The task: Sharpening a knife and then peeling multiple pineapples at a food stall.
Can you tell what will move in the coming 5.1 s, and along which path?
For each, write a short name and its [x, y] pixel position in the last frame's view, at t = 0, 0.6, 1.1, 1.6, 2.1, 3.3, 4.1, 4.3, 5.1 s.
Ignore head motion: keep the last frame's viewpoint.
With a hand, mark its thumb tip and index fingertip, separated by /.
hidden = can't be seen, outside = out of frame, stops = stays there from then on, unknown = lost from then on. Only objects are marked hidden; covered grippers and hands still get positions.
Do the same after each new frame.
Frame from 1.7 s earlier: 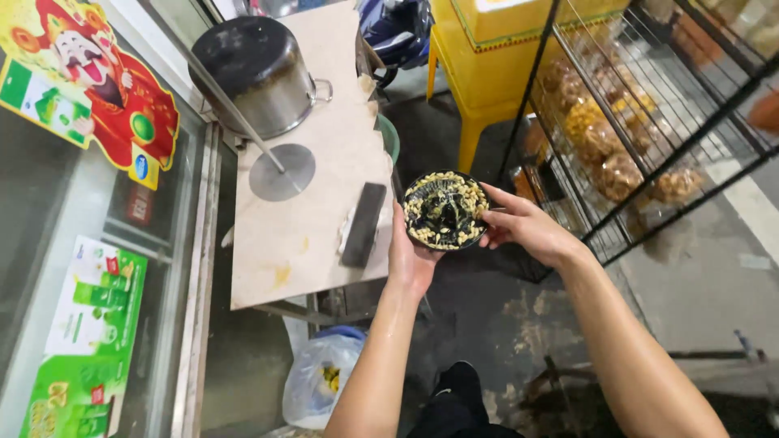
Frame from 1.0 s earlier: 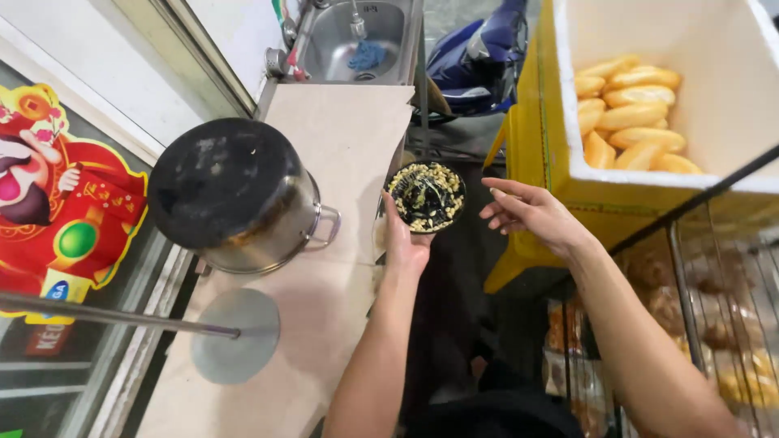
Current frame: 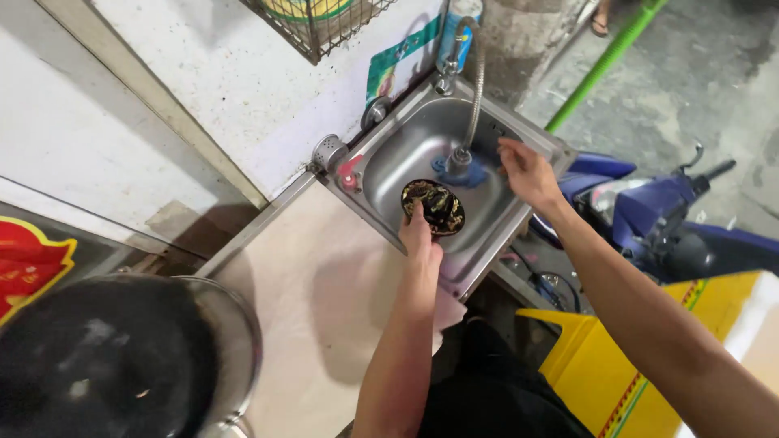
black slotted juicer strainer ring: [432, 208] [438, 207] [433, 205] [435, 212] [417, 200] [420, 207] [407, 198] [409, 213] [409, 219]
black juicer reamer cone: [435, 206] [442, 192] [439, 189] [440, 197] [425, 177] [416, 161] [416, 161] [420, 164] [446, 194]
faucet spray head on flexible metal hose: [459, 161] [459, 161] [446, 163] [445, 168] [445, 179] stops
blue dishcloth: [463, 174] [463, 174] [463, 174] [463, 174] [463, 174] [436, 172] [495, 110] stops
left hand: [415, 196]/[408, 204] [418, 211]/[426, 203] [416, 207]/[405, 212] [420, 189]/[415, 217] [405, 184]/[404, 201] [409, 197]/[414, 215] [410, 202]/[389, 199] [423, 197]/[411, 197] [417, 210]/[412, 221]
right hand: [499, 154]/[495, 143] [450, 125]/[418, 112] [448, 167]/[436, 165] [454, 169]/[438, 165] [418, 214]/[408, 192] [421, 210]/[404, 204] [436, 183]/[408, 165] [415, 202]/[393, 181] [440, 202]/[434, 196]

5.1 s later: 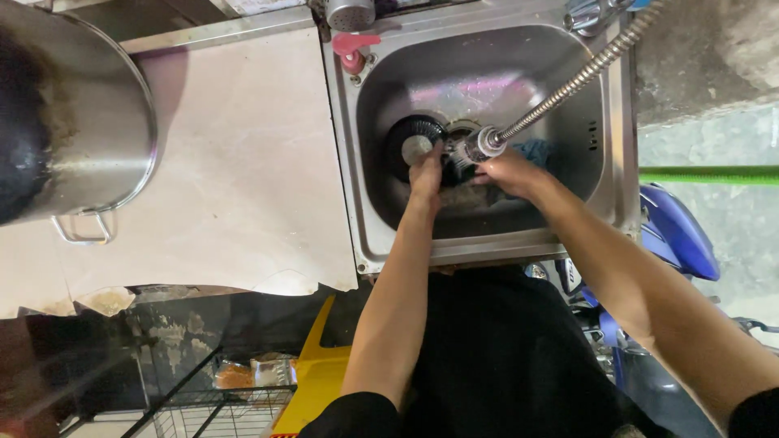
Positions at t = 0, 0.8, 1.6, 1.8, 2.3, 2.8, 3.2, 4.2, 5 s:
black juicer reamer cone: [454, 168] [430, 161] [437, 172] [444, 153] [422, 144] [447, 166] [448, 154] [448, 142] [432, 181]
faucet spray head on flexible metal hose: [486, 142] [486, 142] [486, 142] [486, 142] [486, 142] [483, 149] [482, 130] [463, 111] [474, 127]
left hand: [437, 143]/[430, 146] [423, 135]/[409, 151] [430, 146]/[444, 162] [454, 143]/[434, 139] [398, 116]/[412, 138] [440, 136]/[452, 145] [436, 127]/[446, 131] [471, 155]/[434, 103] [416, 158]/[417, 170]
right hand: [464, 158]/[468, 143] [449, 155]/[446, 144] [449, 164]/[448, 144] [469, 165]/[468, 124] [425, 132]/[433, 145] [477, 179]/[471, 134] [473, 154]/[472, 113] [458, 124]/[453, 96] [474, 137]/[469, 111]

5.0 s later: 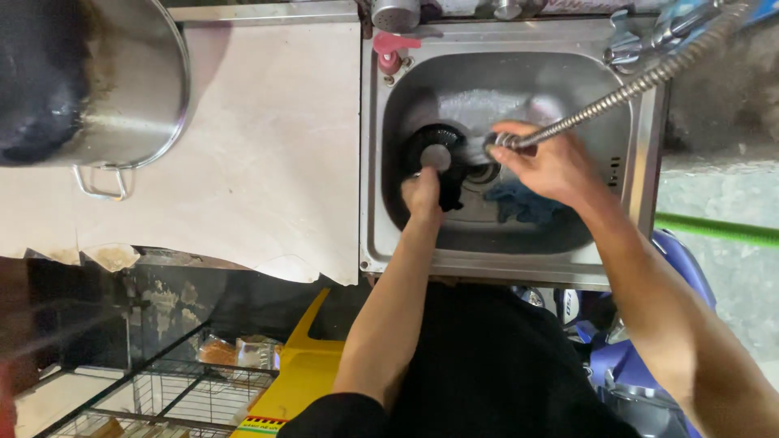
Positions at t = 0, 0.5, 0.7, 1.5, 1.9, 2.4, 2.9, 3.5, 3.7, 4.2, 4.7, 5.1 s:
black slotted juicer strainer ring: [436, 156] [469, 175] [465, 131] [463, 147] [445, 153] [439, 148] [439, 148] [426, 141] [425, 136] [429, 136] [431, 146] [438, 128]
black juicer reamer cone: [448, 191] [444, 197] [445, 190] [447, 205] [449, 192] [480, 167] [466, 154] [458, 163] [460, 159] [460, 161] [461, 165] [467, 159]
faucet spray head on flexible metal hose: [499, 145] [488, 145] [488, 145] [488, 145] [488, 145] [500, 131] [499, 157] [505, 154] [505, 154] [505, 154] [501, 160] [508, 155]
left hand: [434, 167]/[433, 178] [449, 165]/[438, 168] [442, 156]/[431, 160] [445, 180]/[434, 179] [444, 156]/[444, 168] [467, 140]/[482, 148] [449, 127]/[448, 148] [441, 138]/[436, 144] [445, 138]/[436, 141] [449, 139]/[435, 142] [441, 138]/[439, 153] [452, 135]/[433, 140]
right hand: [497, 154]/[497, 128] [485, 184]/[487, 120] [490, 199]/[474, 167] [492, 150]/[495, 127] [476, 143]/[468, 110] [481, 150]/[489, 113] [487, 185]/[490, 141] [462, 201]/[449, 178] [458, 198]/[451, 177] [474, 211]/[465, 183] [482, 190]/[495, 139] [487, 178]/[499, 139]

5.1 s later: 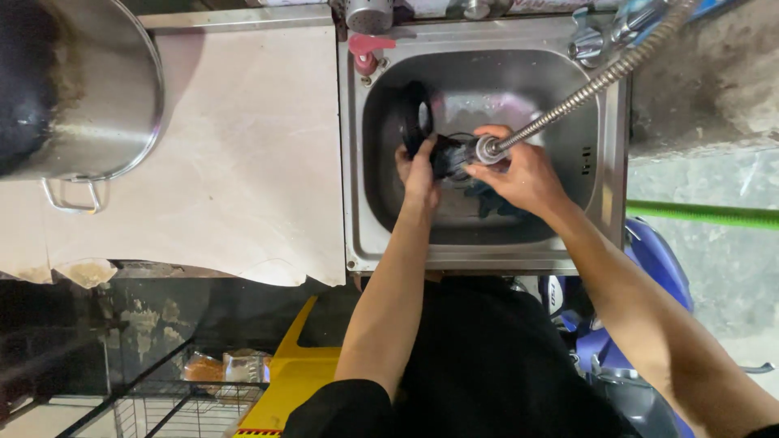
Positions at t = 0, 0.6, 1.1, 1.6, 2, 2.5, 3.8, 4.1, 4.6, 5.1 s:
black slotted juicer strainer ring: [416, 118] [393, 118] [373, 175] [392, 192] [393, 186] [397, 176] [401, 169] [427, 182] [452, 206] [459, 203]
black juicer reamer cone: [448, 157] [449, 136] [450, 140] [457, 154] [456, 155] [451, 149] [452, 145] [478, 164] [499, 176] [469, 172]
left hand: [432, 134]/[413, 140] [414, 141]/[398, 144] [401, 165]/[397, 169] [412, 167]/[395, 156] [437, 167]/[430, 157] [436, 164]/[434, 154] [436, 160]/[432, 151] [430, 146]/[426, 152] [461, 161]/[460, 162] [474, 159]/[469, 158]
right hand: [468, 173]/[476, 134] [466, 119]/[449, 109] [460, 139]/[446, 144] [472, 139]/[458, 146] [470, 138]/[456, 145] [468, 142]/[464, 142] [455, 130]/[455, 142] [484, 136]/[476, 152] [501, 140]/[500, 162] [475, 146]/[470, 162]

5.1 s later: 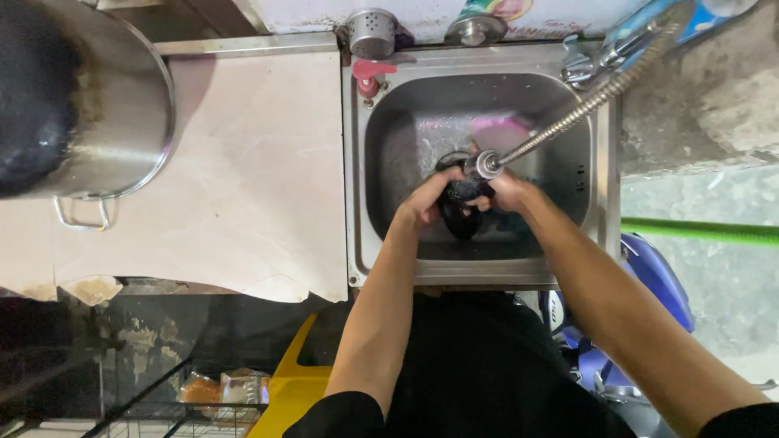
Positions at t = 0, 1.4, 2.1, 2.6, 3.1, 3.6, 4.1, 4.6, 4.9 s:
black slotted juicer strainer ring: [459, 212] [421, 110] [478, 131] [388, 139] [389, 212] [359, 196] outside outside outside
black juicer reamer cone: [466, 185] [453, 153] [504, 191] [511, 217] [514, 220] [519, 197] [261, 200] outside outside
left hand: [471, 173]/[466, 172] [482, 169]/[454, 122] [487, 221]/[520, 163] [397, 164]/[406, 127] [379, 211]/[407, 181] [347, 209]/[358, 184] outside outside outside
right hand: [472, 160]/[467, 175] [556, 55]/[570, 32] [483, 222]/[499, 160] [479, 233]/[520, 192] [506, 241]/[525, 202] [524, 225]/[536, 185] [261, 230]/[249, 182] outside outside

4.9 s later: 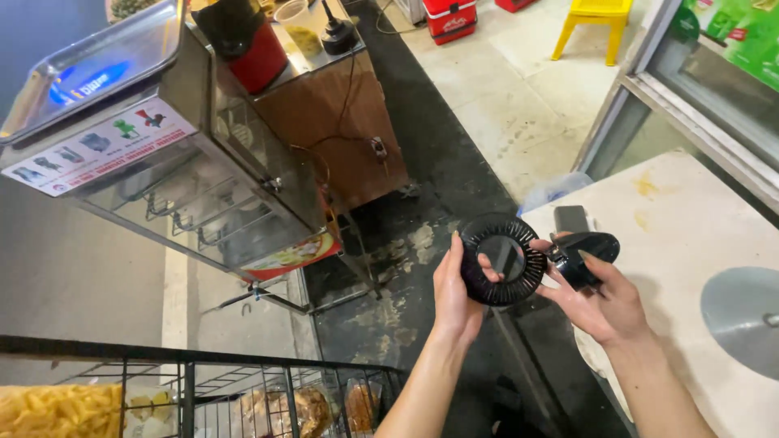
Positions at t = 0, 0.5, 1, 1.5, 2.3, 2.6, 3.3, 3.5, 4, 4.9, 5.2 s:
black slotted juicer strainer ring: [499, 259] [546, 187] [684, 381] [732, 420] [656, 259] [599, 193] [484, 34] outside outside outside [239, 8]
black juicer reamer cone: [583, 258] [603, 192] outside outside [672, 267] [609, 204] [489, 32] outside outside outside [239, 8]
left hand: [454, 241]/[477, 247] [480, 176]/[493, 187] [600, 295]/[600, 295] [707, 394]/[708, 377] [611, 255]/[620, 266] [563, 183]/[567, 195] [450, 21]/[453, 0] outside outside outside outside/[247, 12]
right hand: [588, 265]/[561, 239] [591, 194]/[592, 170] [721, 430]/[762, 429] outside [644, 255]/[688, 253] [580, 198]/[626, 193] [477, 35]/[491, 27] [454, 3]/outside outside outside [230, 18]/[220, 20]

